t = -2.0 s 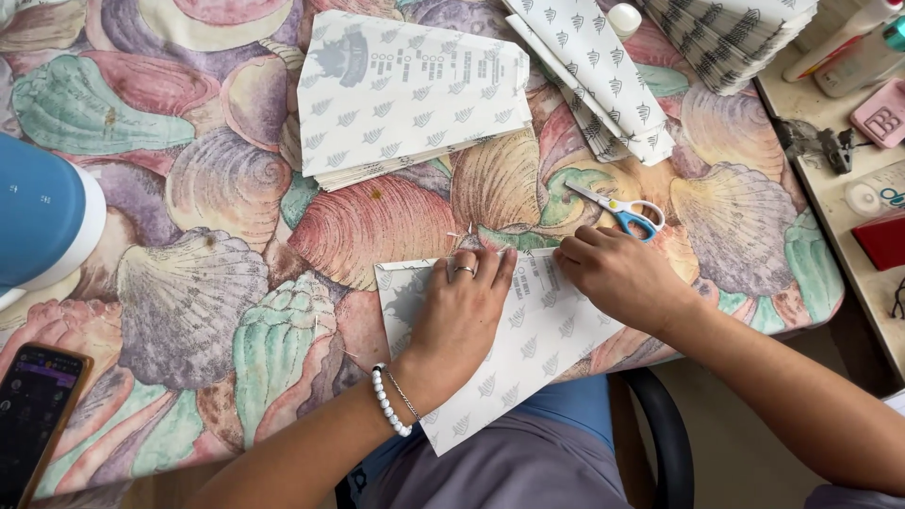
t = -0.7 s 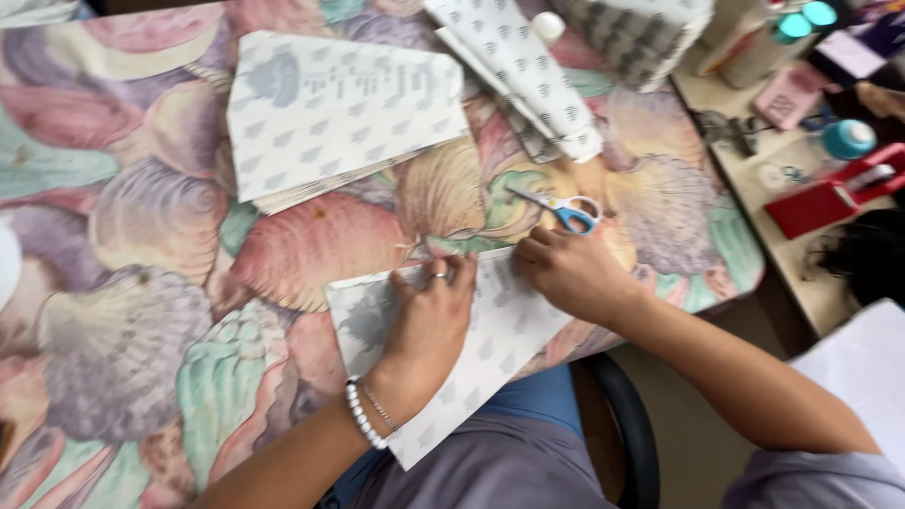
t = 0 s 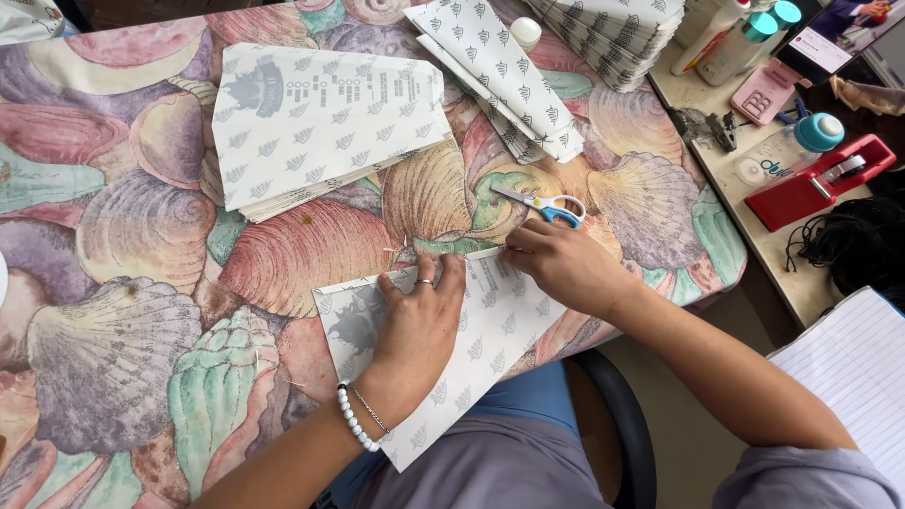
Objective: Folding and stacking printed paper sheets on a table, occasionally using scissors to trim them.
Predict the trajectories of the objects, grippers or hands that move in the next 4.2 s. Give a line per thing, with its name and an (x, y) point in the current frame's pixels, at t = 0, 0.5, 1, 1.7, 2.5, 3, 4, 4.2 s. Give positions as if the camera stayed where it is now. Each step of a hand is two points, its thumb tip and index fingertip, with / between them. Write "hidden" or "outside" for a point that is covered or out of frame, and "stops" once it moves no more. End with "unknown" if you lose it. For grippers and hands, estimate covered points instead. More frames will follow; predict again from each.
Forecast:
white leaf-printed paper sheet: (441, 344) (443, 344) (444, 337) (434, 334) (454, 319) (462, 388) (463, 300) (456, 289)
left hand: (442, 306)/(455, 258) (444, 305)/(466, 252) (443, 302)/(459, 258) (466, 291)/(447, 254) (420, 348)/(432, 322) (339, 478)/(235, 312) (336, 324)/(337, 313) (333, 320)/(338, 312)
right hand: (511, 255)/(512, 261) (520, 261)/(508, 260) (556, 238)/(531, 248) (609, 288)/(587, 261) (499, 354)/(505, 321) (527, 359)/(448, 331) (426, 391)/(401, 367) (430, 400)/(418, 378)

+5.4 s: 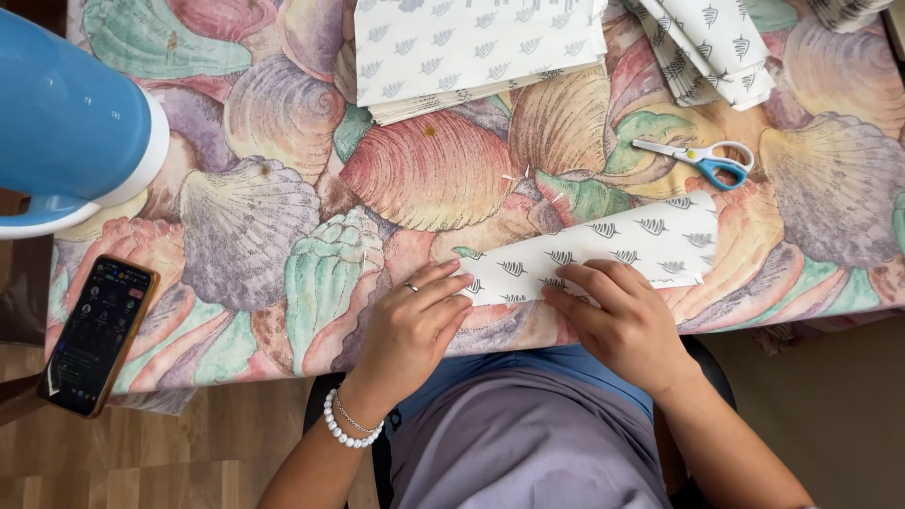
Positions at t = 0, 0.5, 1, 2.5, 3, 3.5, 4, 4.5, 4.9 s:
left hand: (476, 305)/(472, 303) (477, 304)/(471, 302) (471, 304)/(460, 308) (490, 318)/(512, 304) (487, 306)/(500, 312) (493, 302)/(504, 306) (507, 309)/(512, 306) (499, 309)/(516, 302) (495, 306)/(507, 302)
right hand: (555, 294)/(553, 293) (565, 293)/(555, 300) (540, 298)/(529, 271) (657, 294)/(630, 283) (606, 303)/(600, 258) (614, 233)/(607, 209) (654, 302)/(631, 283) (657, 297)/(643, 276) (644, 289)/(639, 279)

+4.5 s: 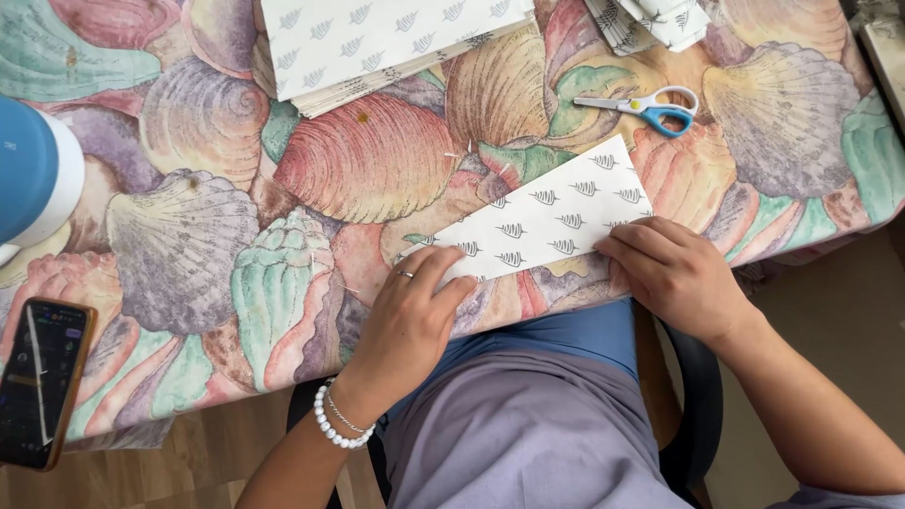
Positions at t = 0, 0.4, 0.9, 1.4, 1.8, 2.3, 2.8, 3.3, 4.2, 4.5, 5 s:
white leaf-printed paper sheet: (537, 222) (540, 219) (539, 223) (550, 221) (540, 220) (581, 41) outside outside stops
white leaf-printed paper sheet: (389, 28) (389, 28) (389, 28) (389, 28) (389, 28) (389, 28) (389, 28) outside outside outside outside
left hand: (455, 293)/(471, 284) (451, 292)/(463, 285) (455, 291)/(467, 285) (475, 299)/(468, 277) (488, 262)/(474, 238) (553, 155)/(528, 148) (396, 72)/(391, 35) (387, 86)/(391, 57) (355, 83)/(363, 72) (349, 62)/(356, 59) (350, 65)/(327, 49)
right hand: (615, 258)/(599, 240) (599, 252)/(594, 243) (537, 217)/(523, 192) (674, 162)/(640, 154) (641, 286)/(598, 319) (622, 83)/(668, 7) outside (407, 68)/(382, 43) (428, 23)/(417, 19) (402, 49)/(400, 44) (398, 45)/(395, 31)

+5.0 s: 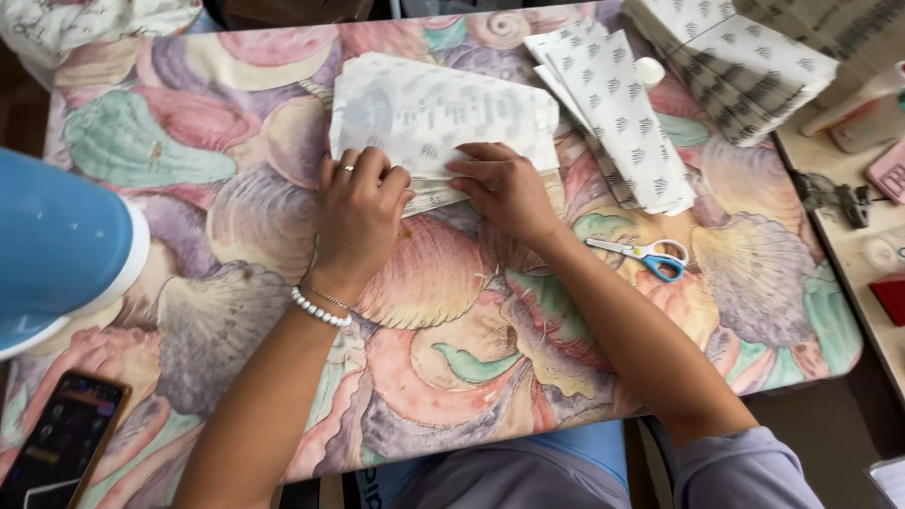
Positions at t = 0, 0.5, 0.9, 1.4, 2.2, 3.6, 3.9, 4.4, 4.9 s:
white leaf-printed paper sheet: (441, 124) (441, 125) (437, 103) (439, 117) (441, 125) (470, 152) (486, 275) (460, 347) (482, 316)
left hand: (413, 196)/(399, 185) (410, 198)/(385, 188) (410, 195)/(409, 195) (409, 198)/(412, 202) (408, 186)/(410, 179) (426, 205)/(425, 195) (379, 230)/(436, 238) (392, 337)/(388, 298) (425, 372)/(408, 342)
right hand: (453, 182)/(452, 170) (455, 175)/(464, 169) (472, 152)/(477, 144) (470, 158)/(469, 153) (463, 163)/(463, 163) (547, 239)/(536, 224) (551, 350)/(542, 347) (608, 396)/(703, 321) (595, 341)/(634, 278)

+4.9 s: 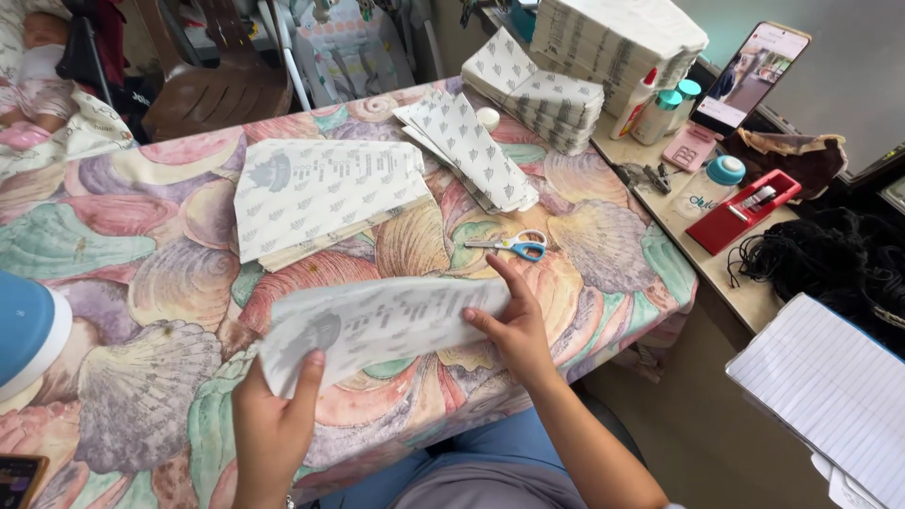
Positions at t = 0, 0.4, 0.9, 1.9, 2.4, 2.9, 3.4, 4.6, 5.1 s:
white leaf-printed paper sheet: (382, 322) (371, 341) (389, 347) (411, 309) (415, 309) (411, 304) (406, 308) (394, 362) (431, 373)
left hand: (315, 359)/(302, 341) (296, 362)/(286, 351) (310, 358)/(311, 331) (322, 334)/(324, 342) (325, 333)/(326, 343) (301, 333)/(314, 319) (309, 330)/(311, 325) (323, 370)/(332, 373) (344, 324)/(347, 308)
right hand: (466, 311)/(488, 257) (473, 312)/(496, 260) (491, 303)/(510, 255) (490, 304)/(511, 266) (496, 303)/(525, 261) (490, 299)/(529, 248) (487, 299)/(522, 246) (422, 299)/(419, 305) (398, 307)/(401, 304)

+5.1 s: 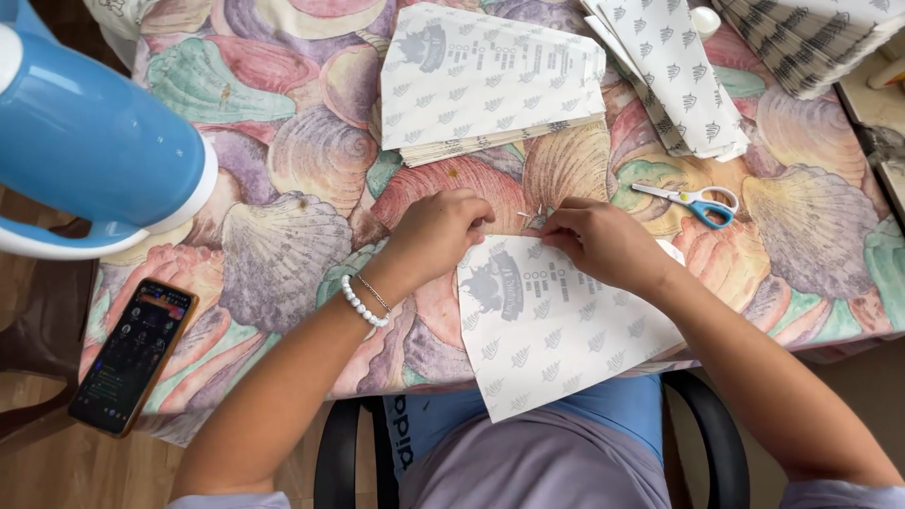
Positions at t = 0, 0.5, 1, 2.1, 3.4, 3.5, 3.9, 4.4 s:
white leaf-printed paper sheet: (566, 318) (564, 317) (571, 309) (568, 249) (573, 328) (571, 317) (567, 322) (569, 325)
left hand: (479, 240)/(485, 224) (475, 243)/(478, 242) (498, 241)/(463, 185) (471, 233)/(480, 224) (483, 271)/(464, 221) (481, 250)/(486, 232) (467, 251)/(474, 247) (476, 255)/(482, 257)
right hand: (547, 237)/(550, 234) (547, 238)/(552, 238) (570, 237)/(565, 234) (645, 249)/(689, 201) (583, 257)/(575, 258) (567, 248)/(569, 248) (555, 248)/(560, 249) (570, 263)/(561, 257)

